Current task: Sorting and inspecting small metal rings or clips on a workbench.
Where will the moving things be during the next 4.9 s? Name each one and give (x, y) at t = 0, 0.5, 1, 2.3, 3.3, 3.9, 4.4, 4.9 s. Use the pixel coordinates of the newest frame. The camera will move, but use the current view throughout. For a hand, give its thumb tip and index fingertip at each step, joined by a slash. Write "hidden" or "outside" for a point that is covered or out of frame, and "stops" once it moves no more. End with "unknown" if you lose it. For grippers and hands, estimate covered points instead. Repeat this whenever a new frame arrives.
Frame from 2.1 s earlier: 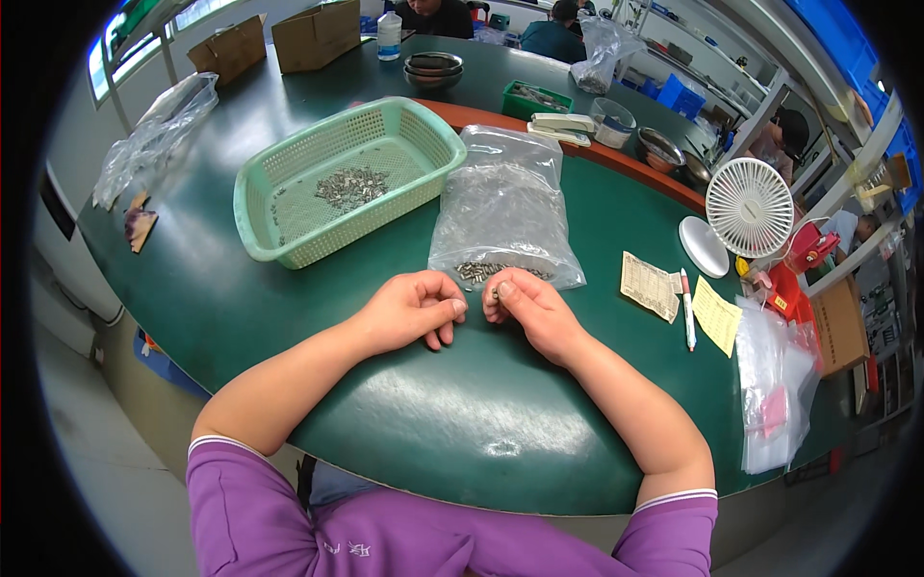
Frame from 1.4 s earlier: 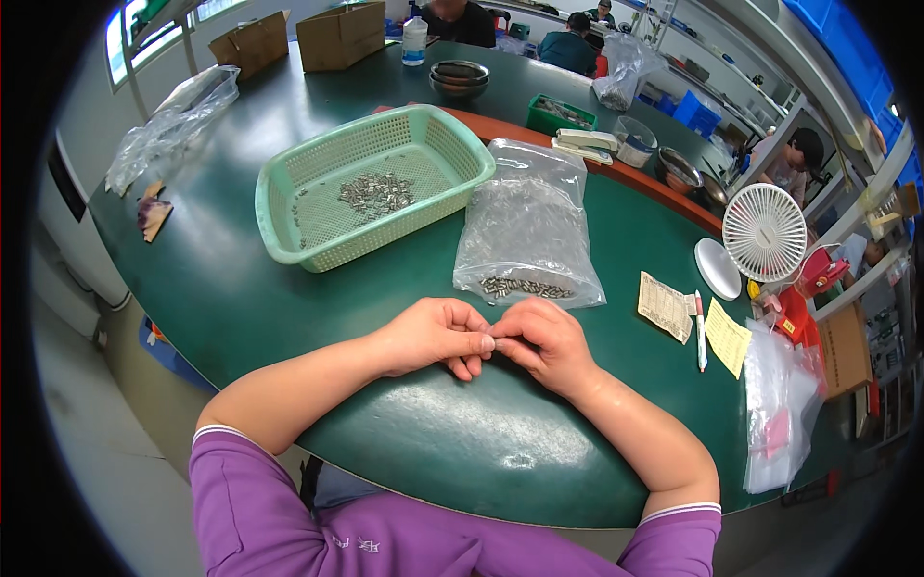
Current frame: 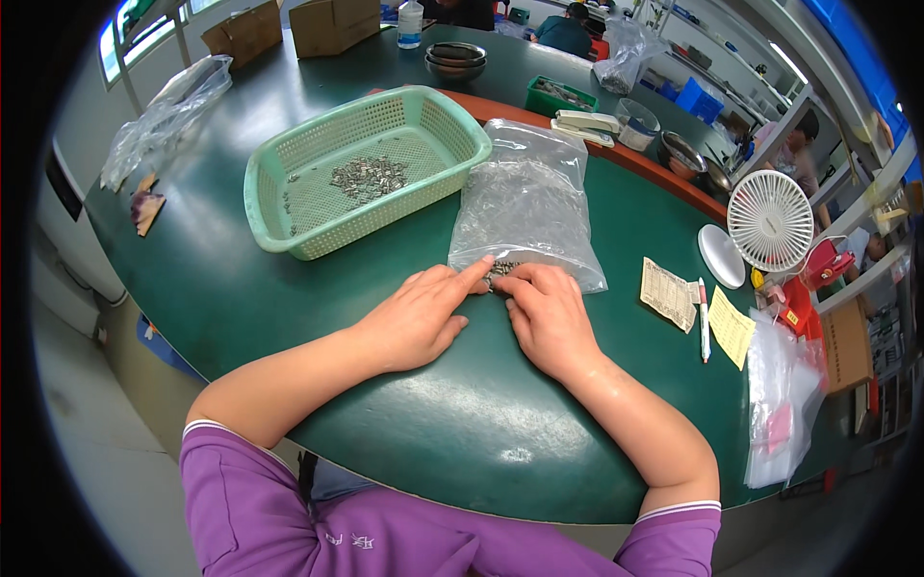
left hand: (456, 322)/(488, 255) (457, 326)/(489, 259) (457, 327)/(490, 263) (456, 326)/(489, 266) (474, 336)/(479, 336) (475, 334)/(480, 332) (468, 332)/(472, 332) (452, 338)/(455, 328)
right hand: (514, 304)/(502, 282) (508, 309)/(501, 296) (507, 309)/(506, 298) (511, 323)/(509, 313) (491, 334)/(493, 324) (492, 334)/(489, 312) (485, 342)/(482, 320) (476, 346)/(483, 329)

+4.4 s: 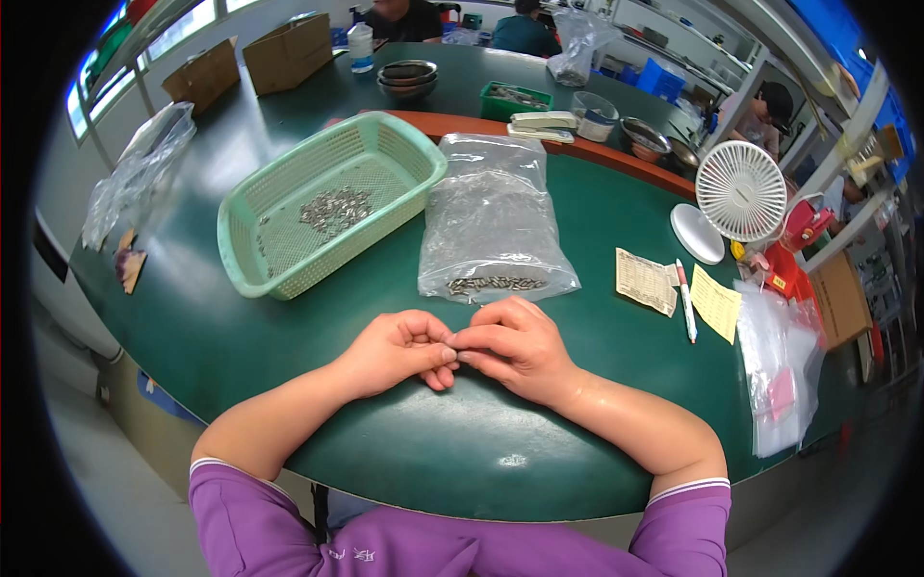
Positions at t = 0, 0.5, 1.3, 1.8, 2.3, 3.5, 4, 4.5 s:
small metal ring: (455, 352) (449, 352) (479, 320) (450, 356) hidden hidden hidden hidden
left hand: (449, 349)/(453, 348) (436, 356)/(437, 346) (446, 346)/(455, 350) (446, 357)/(449, 353) (296, 217)/(298, 202) (438, 346)/(461, 296) (435, 343)/(437, 337) (432, 334)/(430, 336)
right hand: (466, 356)/(459, 336) (458, 361)/(462, 344) (480, 319)/(472, 321) (462, 357)/(458, 349) (500, 295)/(497, 286) (478, 305)/(483, 296) (457, 346)/(460, 330) (455, 355)/(456, 341)

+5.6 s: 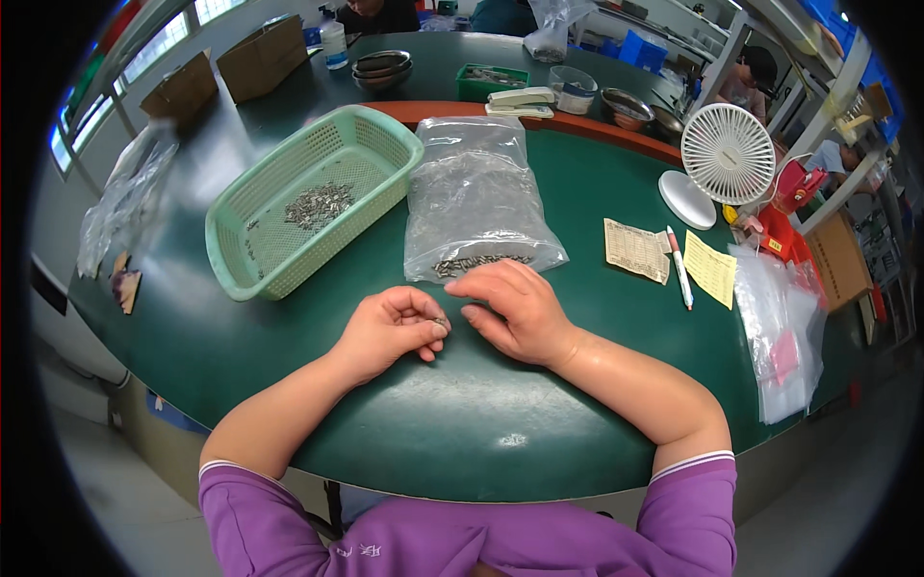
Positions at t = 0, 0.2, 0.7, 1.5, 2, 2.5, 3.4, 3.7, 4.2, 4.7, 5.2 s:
small metal ring: (442, 323) (450, 319) (454, 321) (495, 274) (486, 284) (455, 325) hidden hidden hidden hidden hidden
small metal ring: hidden hidden hidden hidden hidden hidden hidden hidden hidden (472, 293) (465, 310)
left hand: (439, 324)/(440, 318) (443, 321)/(449, 317) (449, 320)/(457, 319) (450, 318)/(464, 322) (453, 320)/(466, 322) (451, 320)/(454, 323) (428, 313)/(443, 252) (430, 320)/(446, 255) (440, 334)/(464, 277) (439, 327)/(454, 265) (439, 325)/(455, 282)
right hand: (466, 315)/(454, 287) (472, 314)/(459, 289) (467, 329)/(461, 316) (499, 264)/(485, 281) (486, 284)/(478, 287) (467, 331)/(457, 315) (481, 291)/(466, 272) (479, 295)/(472, 283) (484, 291)/(483, 279) (480, 295)/(482, 285) (486, 314)/(489, 305)

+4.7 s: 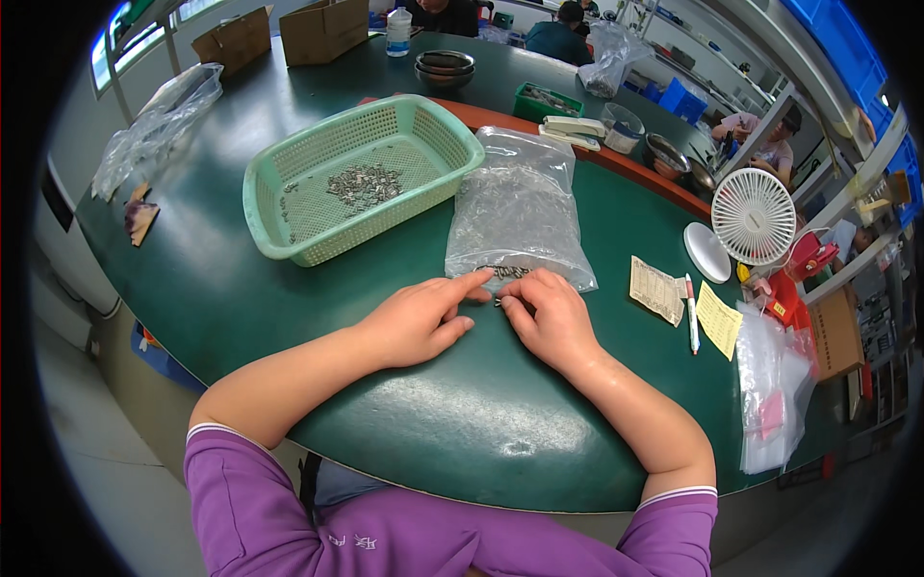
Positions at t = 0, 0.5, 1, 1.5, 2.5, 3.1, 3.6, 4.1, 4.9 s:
small metal ring: (498, 301) (491, 316) (482, 334) (490, 328) (480, 321) hidden hidden hidden hidden
left hand: (462, 328)/(489, 271) (463, 326)/(486, 288) (477, 337)/(476, 343) (478, 329)/(485, 341) (473, 318)/(483, 325) (312, 158)/(308, 139) (458, 322)/(485, 272) (457, 332)/(485, 276) (457, 336)/(489, 279)
right hand: (506, 305)/(509, 296) (509, 324)/(512, 316) (487, 330)/(488, 321) (493, 330)/(484, 321) (514, 302)/(500, 293) (521, 286)/(510, 265) (517, 295)/(506, 272) (522, 297)/(522, 283) (525, 314)/(528, 305)

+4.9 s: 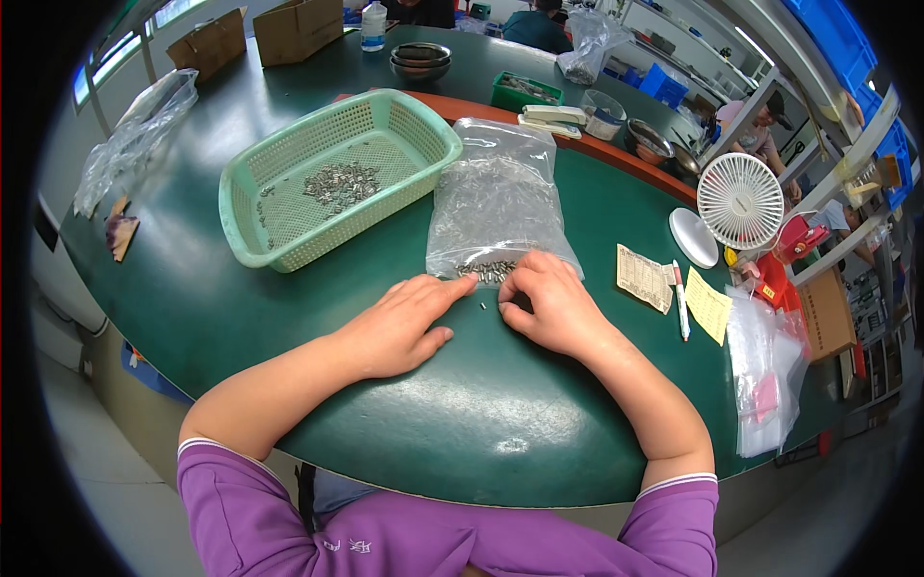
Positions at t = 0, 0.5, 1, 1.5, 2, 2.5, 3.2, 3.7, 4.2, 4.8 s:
left hand: (442, 335)/(471, 275) (459, 329)/(464, 330) (464, 336)/(465, 336) (462, 326)/(471, 330) (320, 182)/(314, 167) (395, 260)/(413, 222) (469, 347)/(483, 336) (450, 320)/(464, 309) (425, 295)/(432, 287) (404, 288)/(412, 277)
right hand: (510, 308)/(512, 299) (480, 325)/(480, 317) (478, 336)/(477, 325) (500, 299)/(494, 280) (525, 279)/(521, 268) (515, 295)/(518, 285) (514, 299)/(524, 290) (556, 316)/(568, 307) (618, 318)/(623, 306) (628, 302)/(625, 293)

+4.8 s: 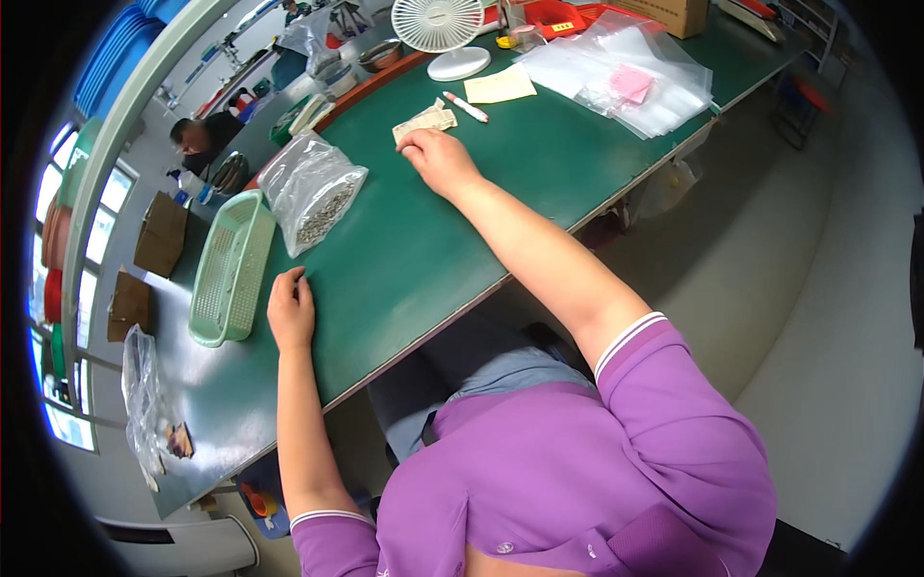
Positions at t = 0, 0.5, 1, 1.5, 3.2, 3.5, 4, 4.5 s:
left hand: (300, 280)/(299, 271) (320, 272)/(322, 266) (331, 227)/(344, 238) (347, 238)/(351, 245) (350, 245)/(358, 242) (349, 246)/(357, 243) (360, 257)/(354, 250) (360, 258)/(353, 250)
right hand: (403, 150)/(401, 148) (380, 185)/(371, 179) (342, 230)/(323, 228) (351, 239)/(340, 234) (356, 236)/(333, 214) (354, 237)/(338, 222) (359, 249)/(344, 240) (356, 249)/(349, 241)

